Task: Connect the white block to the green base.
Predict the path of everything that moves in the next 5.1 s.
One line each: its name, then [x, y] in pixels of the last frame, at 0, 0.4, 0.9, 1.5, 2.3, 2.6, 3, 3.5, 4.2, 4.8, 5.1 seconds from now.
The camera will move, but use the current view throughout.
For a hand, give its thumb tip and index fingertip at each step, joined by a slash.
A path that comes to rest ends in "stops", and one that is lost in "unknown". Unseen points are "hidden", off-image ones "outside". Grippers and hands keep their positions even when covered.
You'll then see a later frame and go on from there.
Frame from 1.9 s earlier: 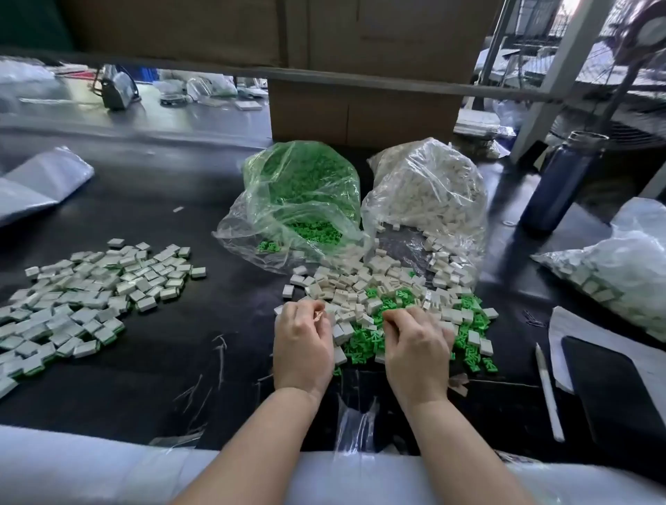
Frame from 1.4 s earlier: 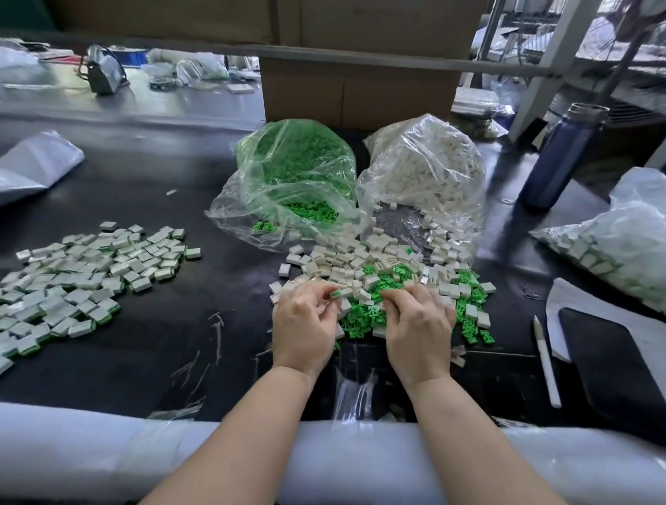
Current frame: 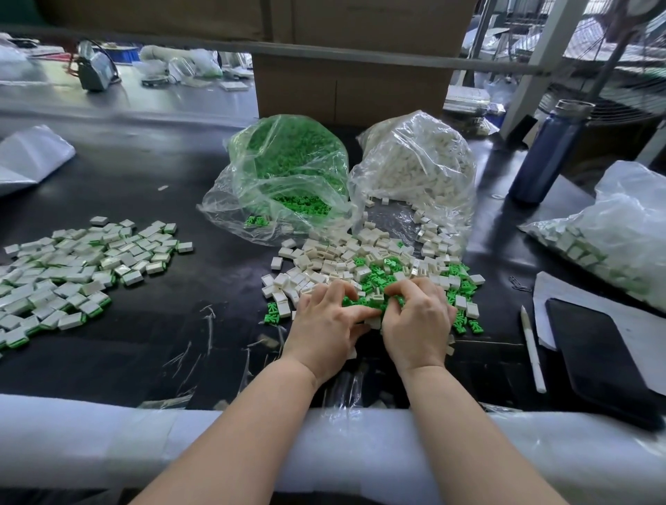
white plastic block: [373, 321] [373, 322] [370, 321] [355, 302] [340, 301] [340, 295] [346, 297] [349, 302] [351, 311] [351, 311] [340, 298]
green plastic base: hidden hidden hidden hidden [371, 298] [356, 295] [357, 294] [356, 297] [356, 309] stops
left hand: [372, 318]/[381, 301] [371, 320]/[377, 304] [371, 318]/[372, 303] [358, 301]/[353, 294] [345, 303]/[347, 293] [344, 302]/[353, 285] [348, 299]/[350, 292] [349, 302]/[353, 297] [348, 307]/[358, 304] [349, 306]/[357, 306] [337, 294]/[346, 291]
right hand: [394, 298]/[385, 292] [393, 289]/[392, 283] [388, 287]/[386, 283] [381, 288]/[380, 285] [373, 292]/[369, 284] [363, 297]/[359, 290] [359, 297]/[361, 294] [356, 300]/[357, 297] [354, 310]/[359, 304] [352, 307]/[359, 304] [372, 299]/[360, 290]

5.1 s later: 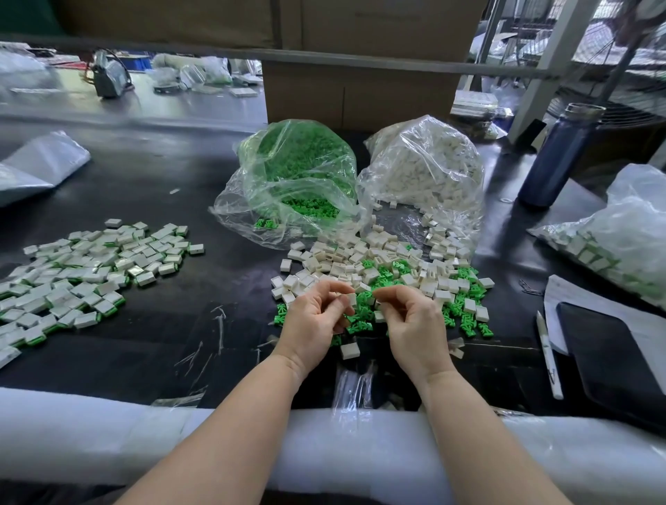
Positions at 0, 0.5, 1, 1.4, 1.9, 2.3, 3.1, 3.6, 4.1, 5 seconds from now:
white plastic block: [349, 300] [360, 307] [360, 307] [360, 313] [361, 303] [361, 303] [359, 308] [353, 307] hidden hidden
left hand: [346, 296]/[355, 292] [363, 302]/[364, 300] [362, 305]/[364, 300] [362, 312]/[363, 307] [362, 304]/[366, 295] [360, 301]/[365, 303] [361, 307]/[368, 302] [363, 307]/[368, 304] [364, 315]/[374, 305] [365, 319]/[375, 310]
right hand: [381, 301]/[369, 292] [368, 299]/[367, 300] [368, 297]/[367, 306] [365, 304]/[365, 315] [369, 300]/[362, 294] [370, 300]/[367, 301] [358, 308]/[362, 306] [358, 298]/[347, 302] [357, 307]/[351, 302] [361, 309]/[357, 311]

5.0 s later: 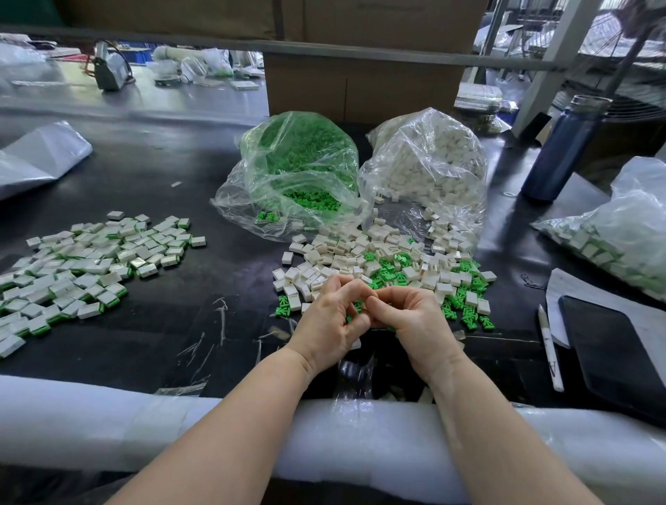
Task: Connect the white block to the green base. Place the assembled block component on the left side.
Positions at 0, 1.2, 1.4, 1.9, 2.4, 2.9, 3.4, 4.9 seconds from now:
green plastic base: [359, 305] [359, 305] [358, 305] [358, 305] [357, 303] [359, 305] [361, 290] hidden
left hand: [366, 311]/[376, 302] [366, 310]/[375, 300] [365, 309]/[374, 299] [365, 312]/[376, 301] [364, 309]/[375, 299] [364, 311]/[375, 301] [360, 294]/[366, 288] [278, 280]/[284, 269]
right hand: [362, 301]/[359, 303] [360, 301]/[360, 305] [361, 300]/[360, 303] [361, 302]/[361, 304] [360, 299]/[357, 301] [360, 302]/[360, 304] [364, 295]/[363, 291] [374, 289]/[377, 300]

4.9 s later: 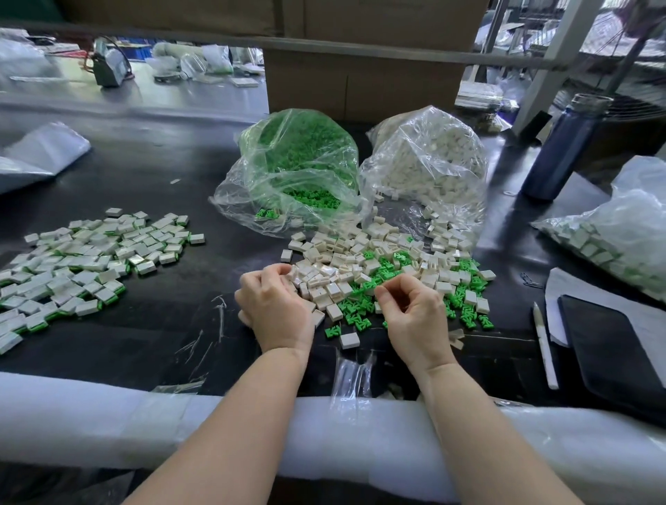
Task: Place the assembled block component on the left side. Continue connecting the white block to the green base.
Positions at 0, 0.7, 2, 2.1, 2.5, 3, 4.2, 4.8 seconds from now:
white plastic block: hidden hidden [345, 290] [344, 291] [349, 295] [354, 292] [358, 310] [357, 303]
green plastic base: hidden hidden [358, 296] [360, 297] [367, 290] [365, 291] [361, 310] hidden
left hand: [277, 278]/[283, 266] [340, 294]/[327, 304] [335, 282]/[352, 269] [332, 285]/[357, 271] [352, 296]/[362, 282] [352, 291]/[355, 285] [357, 303]/[366, 301] [360, 304]/[366, 299]
right hand: [373, 287]/[376, 299] [354, 312]/[369, 315] [356, 308]/[357, 303] [360, 305]/[359, 301] [367, 296]/[367, 287] [369, 294]/[367, 289] [360, 309]/[370, 301] [373, 295]/[365, 291]

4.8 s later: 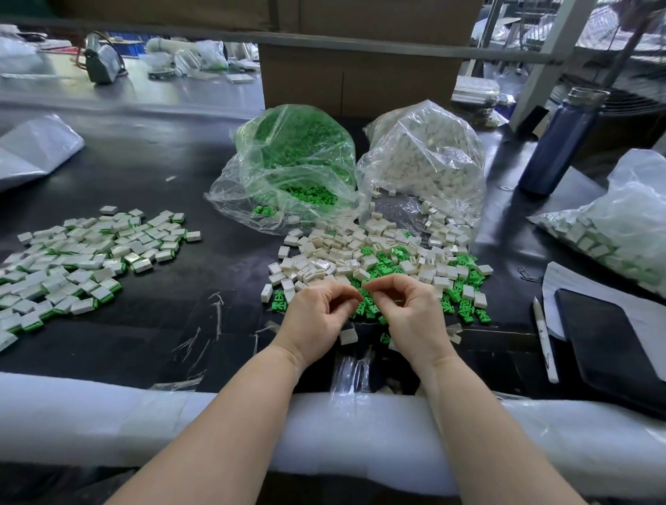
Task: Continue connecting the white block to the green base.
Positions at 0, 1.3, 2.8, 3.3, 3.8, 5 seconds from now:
green plastic base: hidden [345, 285] [361, 296] [358, 297] hidden hidden
right hand: [371, 291]/[362, 286] [359, 293]/[358, 289] [364, 289]/[360, 295] [357, 293]/[358, 295] [356, 287]/[346, 296] [352, 299]/[347, 301]

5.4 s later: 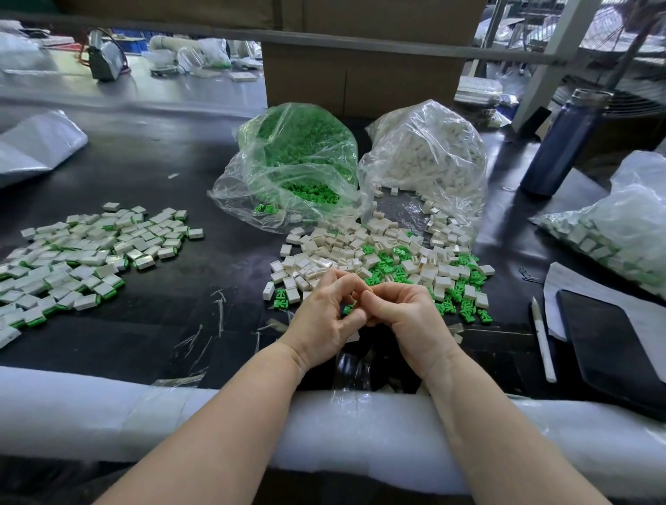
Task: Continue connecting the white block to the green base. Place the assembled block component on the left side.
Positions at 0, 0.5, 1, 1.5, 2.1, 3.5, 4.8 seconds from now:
white plastic block: [268, 291] [268, 291] [268, 291] [268, 291] [268, 291] [250, 291] [251, 291]
white plastic block: hidden hidden hidden [357, 295] [360, 284] [252, 272] [252, 272]
green plastic base: hidden hidden hidden [359, 294] [366, 282] [257, 278] [257, 278]
left hand: [364, 309]/[373, 300] [363, 308]/[373, 299] [363, 301]/[371, 293] [364, 295]/[364, 293] [361, 289]/[363, 270] [336, 291]/[332, 292] [329, 281]/[329, 277]
right hand: [356, 298]/[350, 300] [356, 297]/[349, 299] [356, 290]/[345, 289] [363, 290]/[364, 292] [373, 282]/[373, 284] [377, 293]/[373, 291] [374, 283]/[370, 286]

